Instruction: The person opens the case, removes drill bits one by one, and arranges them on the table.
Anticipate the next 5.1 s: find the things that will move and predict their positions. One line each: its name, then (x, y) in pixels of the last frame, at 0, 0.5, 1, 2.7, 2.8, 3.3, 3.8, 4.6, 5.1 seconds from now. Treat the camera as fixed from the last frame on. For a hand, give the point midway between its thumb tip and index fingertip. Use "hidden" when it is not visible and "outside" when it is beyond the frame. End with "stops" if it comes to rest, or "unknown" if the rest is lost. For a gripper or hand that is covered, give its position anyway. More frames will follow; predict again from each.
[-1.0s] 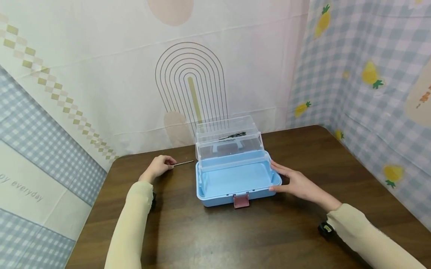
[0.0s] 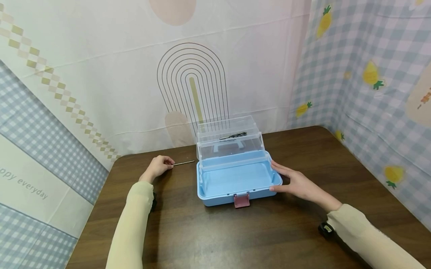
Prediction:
left hand: (175, 164) (172, 158) (178, 146) (218, 129) (218, 131) (217, 136) stops

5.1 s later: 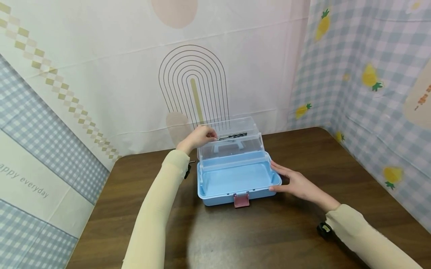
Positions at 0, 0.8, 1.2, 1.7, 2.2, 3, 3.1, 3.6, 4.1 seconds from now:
medium black twist drill bit: (226, 137) (220, 133) (214, 132) (201, 132) (189, 133) (172, 140) (172, 141) (171, 150) (174, 160)
left hand: (218, 139) (214, 134) (208, 133) (195, 134) (183, 135) (166, 142) (166, 144) (166, 153) (170, 161)

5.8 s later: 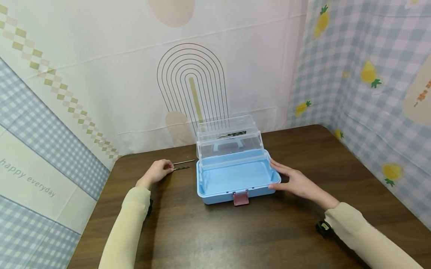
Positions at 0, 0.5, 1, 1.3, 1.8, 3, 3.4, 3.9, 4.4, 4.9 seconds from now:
left hand: (174, 169) (175, 169) (173, 167) (168, 158) (161, 141) (202, 119) (218, 113) (232, 120) (234, 130) (228, 135)

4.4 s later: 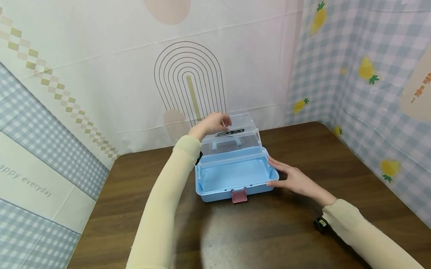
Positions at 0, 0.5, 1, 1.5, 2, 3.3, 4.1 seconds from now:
small thin twist drill bit: hidden hidden hidden hidden (226, 133) (221, 134) (219, 124)
left hand: (232, 128) (226, 133) (225, 134) (225, 133) (225, 134) (216, 136) (213, 126)

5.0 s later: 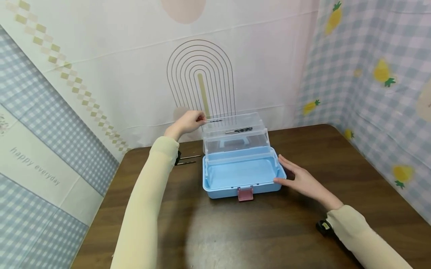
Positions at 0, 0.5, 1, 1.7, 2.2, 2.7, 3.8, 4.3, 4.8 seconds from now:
small thin twist drill bit: hidden (198, 126) (184, 129) (182, 144) (185, 160) (187, 169) stops

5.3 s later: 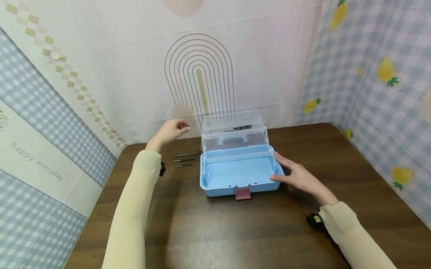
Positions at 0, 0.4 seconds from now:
left hand: (191, 128) (206, 119)

